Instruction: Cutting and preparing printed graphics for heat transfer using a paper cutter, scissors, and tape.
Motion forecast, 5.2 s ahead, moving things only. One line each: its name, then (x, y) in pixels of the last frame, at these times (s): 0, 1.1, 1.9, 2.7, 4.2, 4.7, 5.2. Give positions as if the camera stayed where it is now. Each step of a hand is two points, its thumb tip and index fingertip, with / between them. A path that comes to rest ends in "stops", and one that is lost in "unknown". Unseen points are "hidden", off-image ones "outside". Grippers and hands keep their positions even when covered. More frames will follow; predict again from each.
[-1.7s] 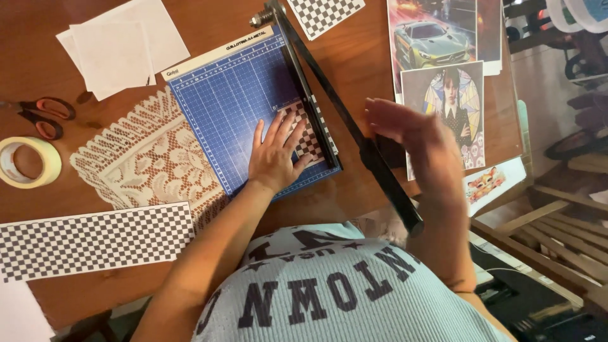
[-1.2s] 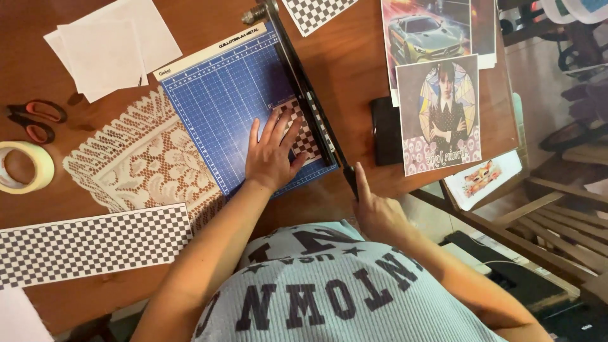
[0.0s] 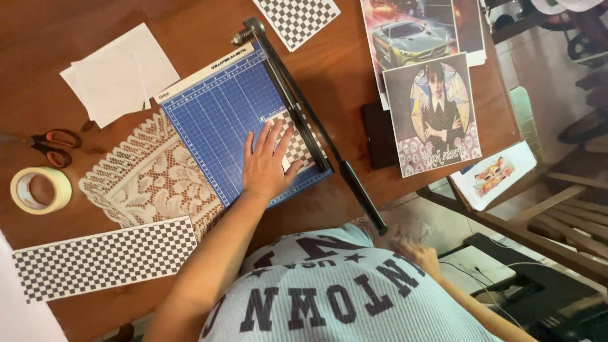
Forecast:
long checkered paper strip with blue back: (106, 257) (106, 257) (127, 261) (113, 252) (94, 260) stops
roll of masking tape: (41, 190) (41, 190) (41, 190) (41, 190) outside outside outside
left hand: (303, 161)/(292, 127) (210, 291)/(171, 267) (58, 321)/(42, 309) (61, 239)/(39, 220) outside outside outside
right hand: (392, 252)/(395, 247) (247, 257)/(235, 250) (138, 282)/(138, 278) (164, 233)/(184, 228) outside outside outside

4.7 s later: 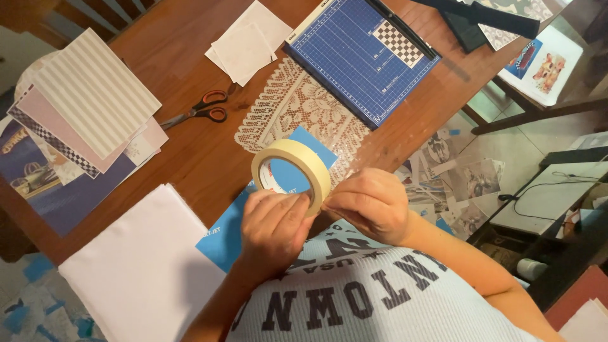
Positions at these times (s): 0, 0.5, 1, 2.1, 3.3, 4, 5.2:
roll of masking tape: (291, 177) (293, 178) (304, 191) (291, 150) (203, 139) (205, 146) (205, 146)
short piece of masking tape: hidden hidden hidden (328, 160) (381, 117) (351, 144) (316, 137)
left hand: (316, 209)/(309, 194) (317, 211)/(312, 195) (327, 213)/(314, 203) (311, 159)/(297, 158) (222, 140)/(213, 141) (341, 153)/(320, 142) (303, 128)/(299, 130)
right hand: (327, 201)/(328, 203) (328, 202)/(330, 201) (319, 202)/(318, 182) (344, 158)/(346, 155) (395, 132)/(399, 133) (371, 153)/(376, 150) (327, 149)/(333, 146)

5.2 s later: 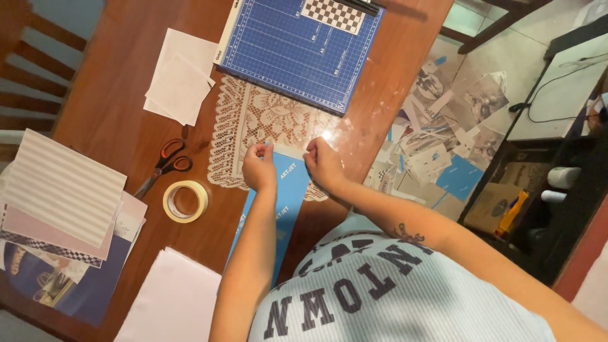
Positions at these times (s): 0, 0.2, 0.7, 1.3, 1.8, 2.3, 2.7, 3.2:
long checkered paper strip with blue back: (278, 219) (278, 219) (278, 219) (278, 219) (278, 219) (278, 219) (262, 232) (264, 235)
left hand: (272, 145)/(270, 149) (271, 145)/(268, 150) (273, 144)/(269, 149) (271, 151)/(255, 143) (277, 161)/(270, 148) (272, 194)/(246, 190) (307, 202)/(273, 176) (305, 201)/(284, 177)
right hand: (304, 157)/(309, 152) (305, 155)/(309, 150) (304, 155)/(310, 151) (300, 158)/(286, 148) (318, 173)/(305, 155) (332, 179)/(322, 164) (319, 176)/(320, 164) (315, 167)/(313, 164)

